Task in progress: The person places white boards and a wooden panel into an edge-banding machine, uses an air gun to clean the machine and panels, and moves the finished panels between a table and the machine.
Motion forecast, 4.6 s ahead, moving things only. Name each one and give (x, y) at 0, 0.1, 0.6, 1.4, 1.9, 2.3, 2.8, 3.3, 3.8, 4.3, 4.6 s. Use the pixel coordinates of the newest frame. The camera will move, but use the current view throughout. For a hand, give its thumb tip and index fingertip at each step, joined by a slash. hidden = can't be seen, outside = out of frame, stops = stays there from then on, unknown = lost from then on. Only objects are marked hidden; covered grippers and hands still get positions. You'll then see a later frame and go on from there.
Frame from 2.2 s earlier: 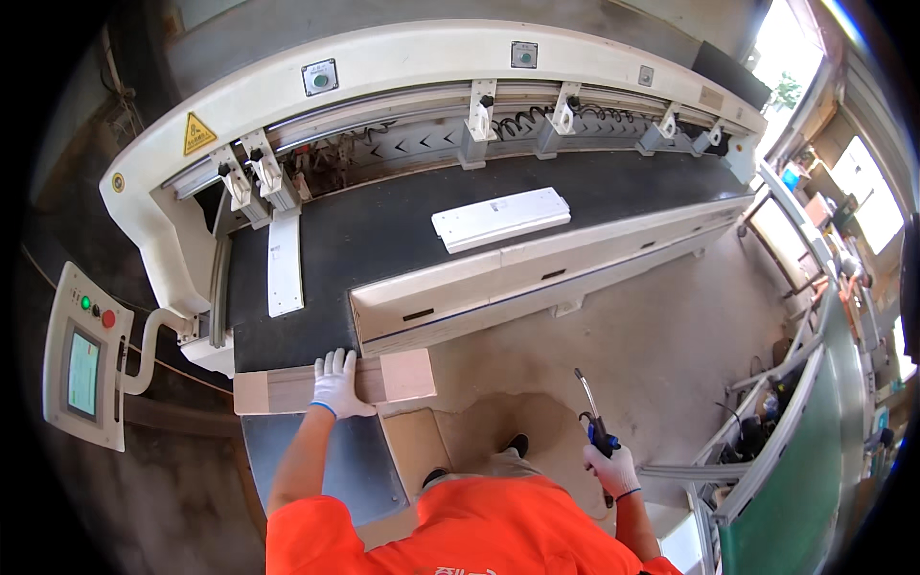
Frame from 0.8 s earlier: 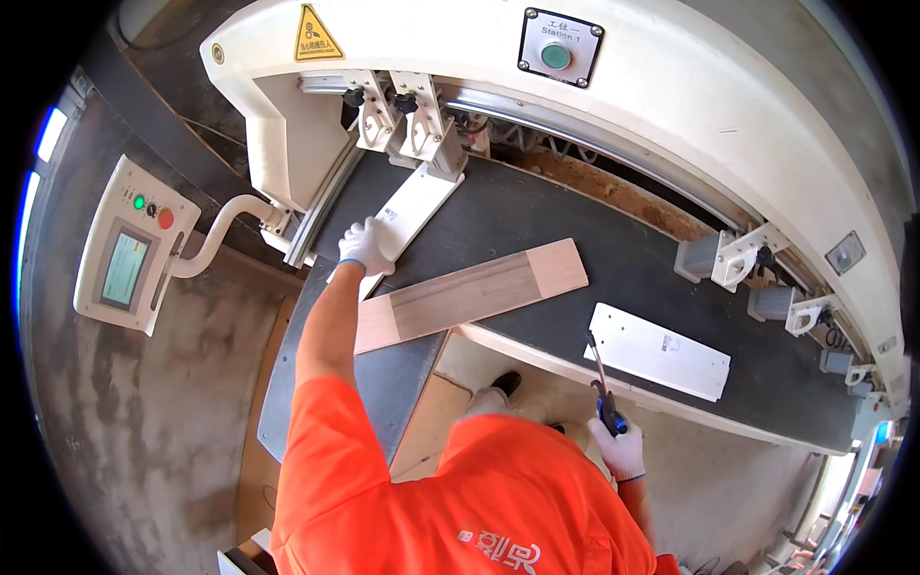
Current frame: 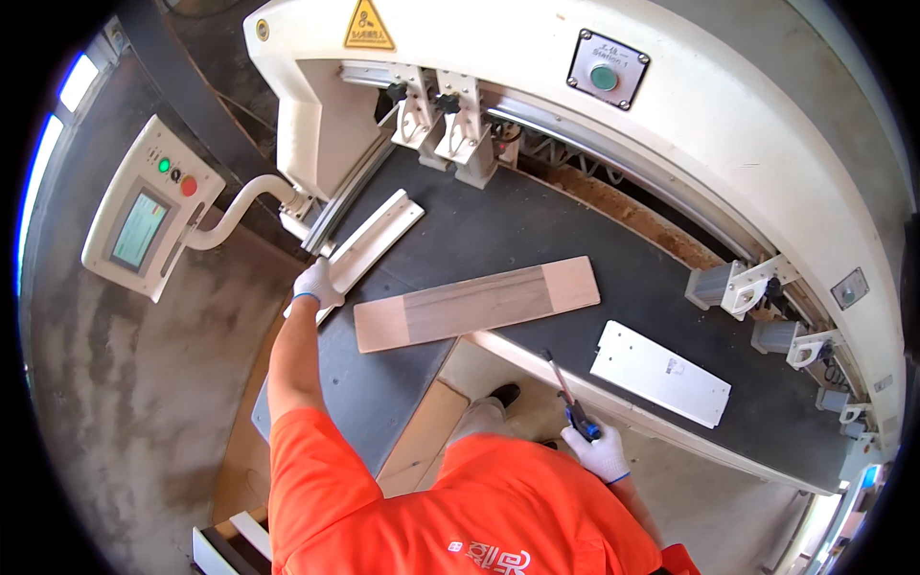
blue and black air gun: (579, 417) (577, 420) (573, 411) (593, 409) (595, 420) (594, 428) (588, 424) (599, 433) (645, 463) (690, 494) (728, 483)
wooden panel: (477, 303) (477, 303) (477, 303) (491, 307) (479, 228) (477, 200) (479, 198) (499, 209) (645, 305) (693, 317) (694, 319)
white drilled board: (352, 252) (329, 277) (303, 320) (498, 265) (510, 199) (513, 178) (514, 173) (551, 190) (691, 297) (726, 301) (727, 303)
narrow white board: (368, 259) (343, 287) (330, 323) stops
left hand: (340, 300)/(325, 270) (323, 327)/(304, 295) (305, 344)/(302, 342) (470, 341)/(486, 268) (466, 238)/(493, 199) (471, 201)/(479, 180) (503, 227)/(527, 194) (528, 249)/(562, 203) (672, 360)/(702, 319) (707, 348)/(723, 320) (701, 343)/(715, 317)
right hand: (566, 432)/(572, 420) (564, 431)/(570, 421) (561, 423)/(567, 415) (579, 420)/(589, 417) (581, 429)/(592, 425) (577, 438)/(589, 435) (573, 433)/(584, 429) (586, 438)/(594, 438) (635, 466)/(640, 462) (683, 494)/(681, 490) (721, 481)/(716, 481)

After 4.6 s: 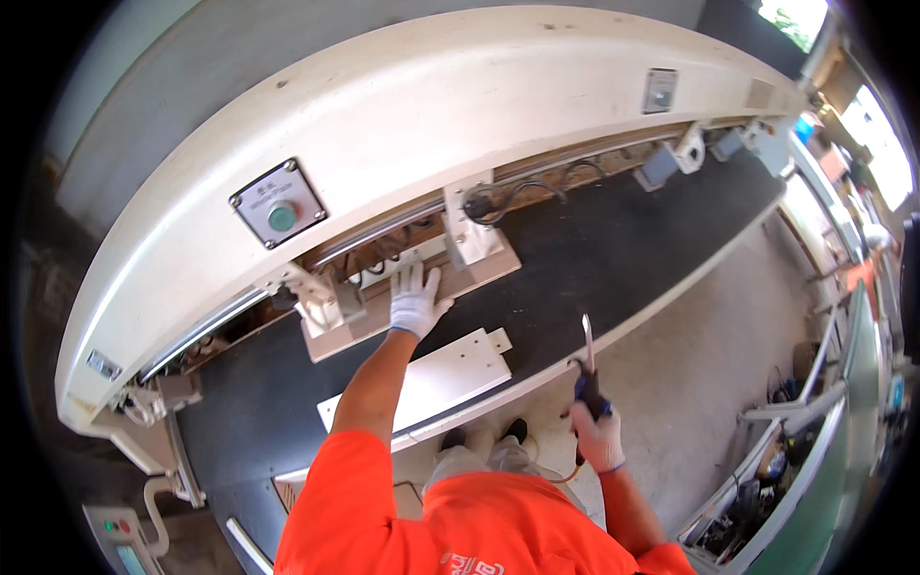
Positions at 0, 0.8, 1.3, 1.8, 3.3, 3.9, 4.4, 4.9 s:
blue and black air gun: (589, 391) (702, 255) (573, 492) (632, 543) (767, 459) (779, 443) (772, 420) (731, 423)
left hand: (446, 302)/(431, 270) (454, 416)/(446, 375) (460, 407)/(461, 387) (567, 382)/(575, 381) (802, 349)/(801, 349) (755, 347)/(754, 347) (766, 360)/(763, 356) (751, 440)/(749, 439)
right hand: (574, 402)/(572, 403) (684, 254)/(678, 272) (560, 507)/(564, 499) (620, 557)/(620, 552) (771, 451)/(762, 459) (784, 434)/(773, 444) (776, 411)/(767, 416) (739, 418)/(728, 420)

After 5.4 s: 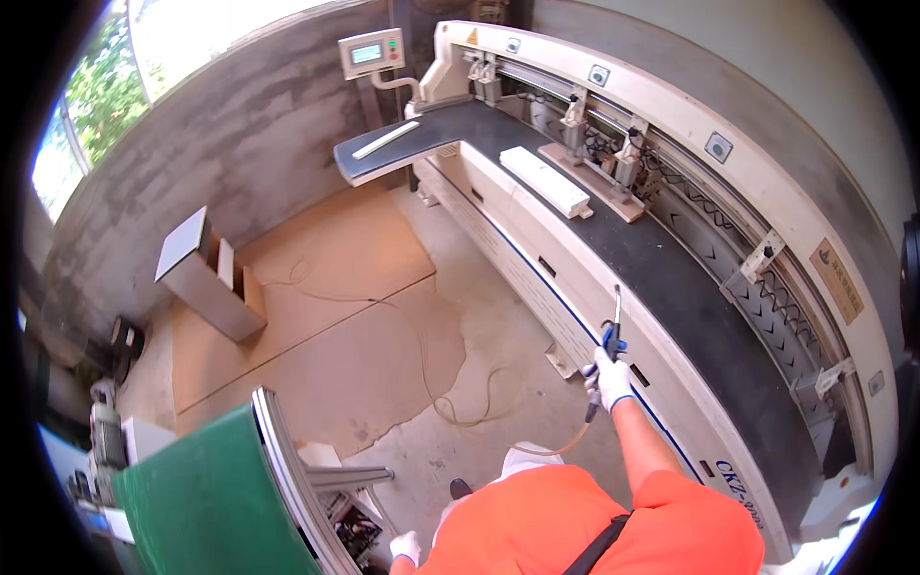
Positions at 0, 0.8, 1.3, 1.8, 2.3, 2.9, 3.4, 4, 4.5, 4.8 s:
blue and black air gun: (609, 346) (511, 216) (490, 191) (491, 173) (478, 187) (464, 193) (442, 208) (452, 196) (483, 199) (479, 197)
wooden panel: (592, 181) (592, 181) (592, 181) (583, 177) (575, 170) stops
white drilled board: hidden hidden (606, 175) (606, 175) (607, 188) (654, 273) (655, 241) stops
stack of white boards: (545, 183) (545, 183) (535, 187) (503, 157) stops
white drilled board with label: (553, 174) (553, 174) (543, 174) (510, 137) (510, 137) (510, 137) (505, 136) (522, 149) (590, 210) (585, 202)
left hand: (408, 525)/(409, 529) (515, 225)/(515, 223) (501, 199)/(501, 203) (503, 180)/(499, 183) (494, 194)/(488, 196) (480, 199)/(474, 203) (460, 212)/(454, 214) (469, 204)/(466, 205) (494, 209)/(493, 211) (491, 206)/(489, 208)
right hand: (598, 349)/(594, 364) (515, 222)/(513, 225) (551, 230)/(585, 208) (610, 225)/(631, 221) (616, 234)/(630, 225) (668, 312)/(676, 297) (520, 171)/(528, 163) (545, 180)/(544, 183) (568, 255)/(564, 253) (572, 223)/(583, 204)

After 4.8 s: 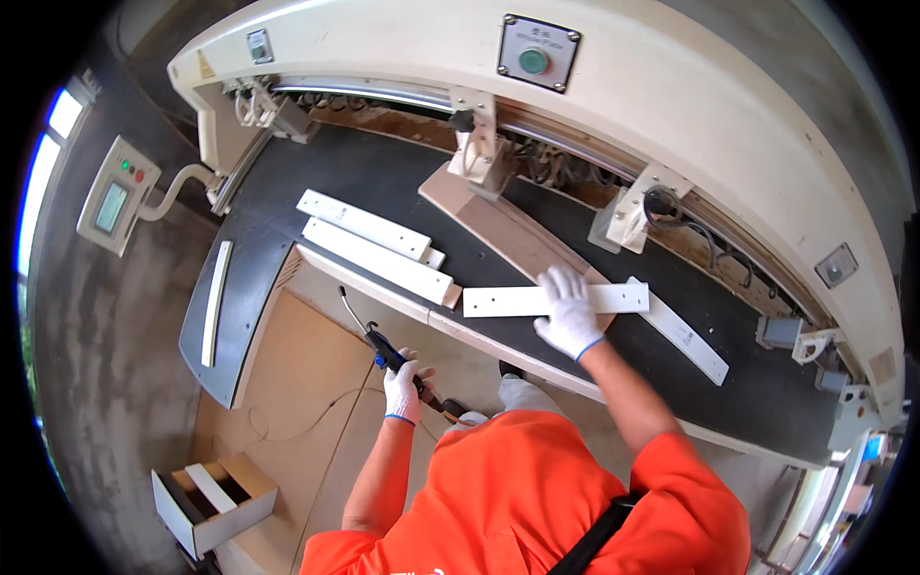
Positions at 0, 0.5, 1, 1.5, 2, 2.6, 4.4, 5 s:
blue and black air gun: (387, 352) (378, 371) (384, 384) (376, 383) (373, 389) (354, 367) (516, 571) outside
wooden panel: (515, 240) (515, 240) (513, 238) (530, 226) (531, 224) (529, 220) hidden hidden
white drilled board: (680, 331) (680, 331) (680, 331) (680, 331) (680, 331) (690, 359) hidden hidden
white drilled board with label: (556, 299) (557, 243) (554, 237) (560, 207) (555, 197) (547, 193) hidden hidden
left hand: (413, 364)/(409, 352) (408, 376)/(400, 367) (412, 387)/(404, 378) (406, 388)/(398, 379) (400, 393)/(395, 383) (382, 375)/(377, 362) (519, 565)/(512, 559) outside
right hand: (541, 321)/(545, 280) (552, 257)/(556, 231) (508, 268)/(544, 220) (524, 250)/(540, 207) (531, 249)/(541, 219) (677, 360)/(697, 343) (577, 431)/(562, 397) outside

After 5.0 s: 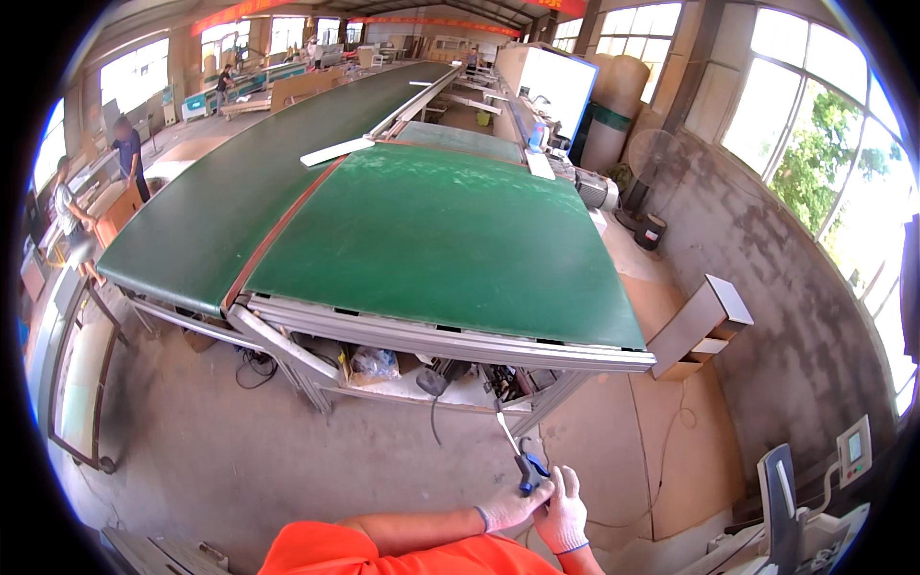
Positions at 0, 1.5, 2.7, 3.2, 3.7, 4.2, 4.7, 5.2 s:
blue and black air gun: (529, 473) (703, 403) (641, 287) (622, 260) (603, 221) (625, 231) (672, 270) (663, 280)
white rectangular panel: (540, 165) (540, 165) (560, 151) (536, 171) (564, 131) stops
left hand: (549, 489)/(547, 488) (574, 276)/(556, 266) (538, 186)/(515, 173) (484, 213)/(470, 205) (510, 196)/(495, 193) (576, 205)/(569, 205) (586, 253)/(582, 255) (614, 278)/(608, 277)
right hand: (538, 500)/(554, 470) (702, 413)/(700, 413) (641, 290)/(642, 295) (621, 263)/(622, 266) (607, 225)/(604, 226) (626, 232)/(628, 238) (666, 264)/(665, 271) (660, 271)/(654, 276)

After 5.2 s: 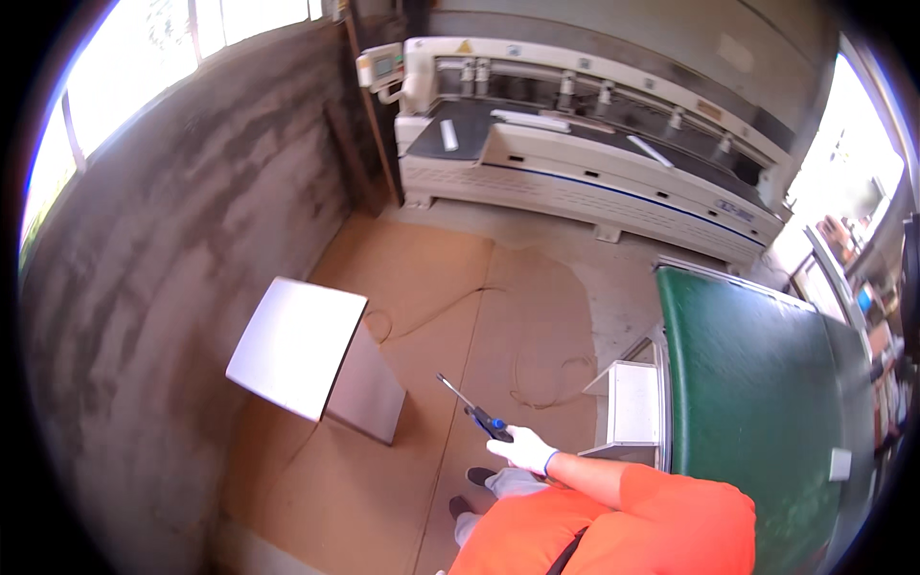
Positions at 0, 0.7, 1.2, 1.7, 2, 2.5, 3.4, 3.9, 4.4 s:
blue and black air gun: (490, 425) outside outside outside outside outside hidden outside outside
left hand: (434, 547)/(442, 553) (457, 455)/(449, 456) (672, 540)/(690, 525) (705, 549)/(719, 540) (720, 545)/(731, 538) (722, 555)/(734, 546) outside outside outside/(734, 567)
right hand: (492, 444)/(500, 446) outside outside outside outside outside unknown

